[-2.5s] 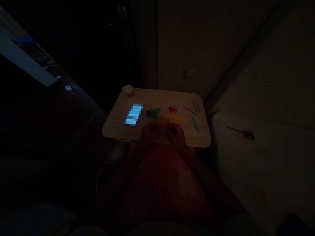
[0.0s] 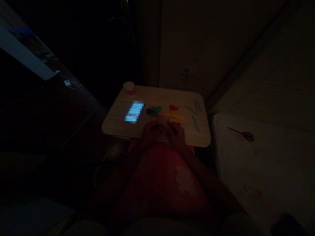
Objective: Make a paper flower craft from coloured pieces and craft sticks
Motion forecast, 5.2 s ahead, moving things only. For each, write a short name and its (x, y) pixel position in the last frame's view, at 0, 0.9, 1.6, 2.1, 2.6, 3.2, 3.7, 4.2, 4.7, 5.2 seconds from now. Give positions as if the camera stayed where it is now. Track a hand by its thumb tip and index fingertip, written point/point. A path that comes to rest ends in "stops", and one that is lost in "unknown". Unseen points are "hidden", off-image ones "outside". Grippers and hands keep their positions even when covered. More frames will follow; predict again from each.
right hand: (167, 128)/(167, 130) (166, 128)/(166, 131) (166, 129)/(167, 127) (166, 128)/(167, 129) (167, 127)/(168, 133) (167, 128)/(167, 129) (184, 122)/(183, 123) (185, 122)/(184, 123) (188, 120)/(187, 122) (178, 112)/(175, 113)

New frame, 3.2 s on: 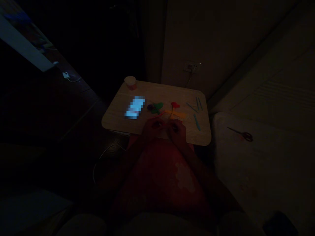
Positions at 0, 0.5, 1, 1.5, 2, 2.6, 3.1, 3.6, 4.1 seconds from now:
right hand: (168, 125)/(168, 126) (185, 119)/(184, 120) (186, 120)/(185, 121) (189, 118)/(188, 119) (180, 110)/(177, 110) (179, 108)/(173, 106) (190, 112)/(186, 110) (174, 119)/(175, 114) (185, 116)/(184, 113)

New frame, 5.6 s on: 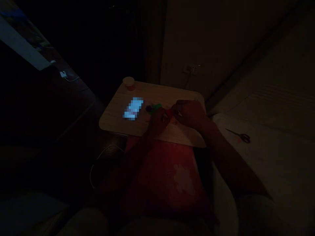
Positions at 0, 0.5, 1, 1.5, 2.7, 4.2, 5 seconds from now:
right hand: (176, 112)/(173, 111) (175, 112)/(171, 112) (177, 110)/(174, 109) (173, 110)/(175, 111) (182, 115)/(179, 113) (174, 111)/(169, 112) (175, 113)/(170, 114)

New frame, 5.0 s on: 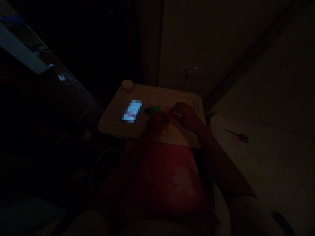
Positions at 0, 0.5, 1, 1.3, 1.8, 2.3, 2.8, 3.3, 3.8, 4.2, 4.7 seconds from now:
left hand: (169, 118)/(167, 120) (169, 118)/(167, 121) (169, 118)/(166, 121) (168, 117)/(165, 120) (168, 114)/(167, 118) (169, 116)/(167, 119) (166, 119)/(167, 119) (170, 112)/(168, 113) (169, 114)/(169, 111) (168, 114)/(168, 114) (169, 115)/(169, 115)
right hand: (174, 115)/(168, 116) (174, 115)/(169, 116) (176, 111)/(171, 108) (179, 112)/(178, 108) (167, 126)/(168, 124) unknown

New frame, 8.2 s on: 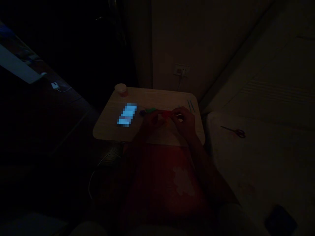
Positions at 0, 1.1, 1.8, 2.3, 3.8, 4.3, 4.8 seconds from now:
red flower on a stick with orange leaves: (166, 115) (163, 117) (161, 116) (161, 116) (155, 115) (157, 118) (155, 114)
left hand: (166, 120)/(166, 113) (165, 119)/(164, 113) (163, 116)/(161, 112) (163, 117)/(160, 113) (155, 111)/(158, 112) (157, 112)/(160, 112) (157, 111)/(157, 109)
right hand: (170, 115)/(171, 115) (168, 115)/(166, 115) (162, 114)/(163, 115) (167, 111)/(166, 112) (161, 117)/(161, 114) (163, 115)/(163, 115) (165, 118)/(162, 117)

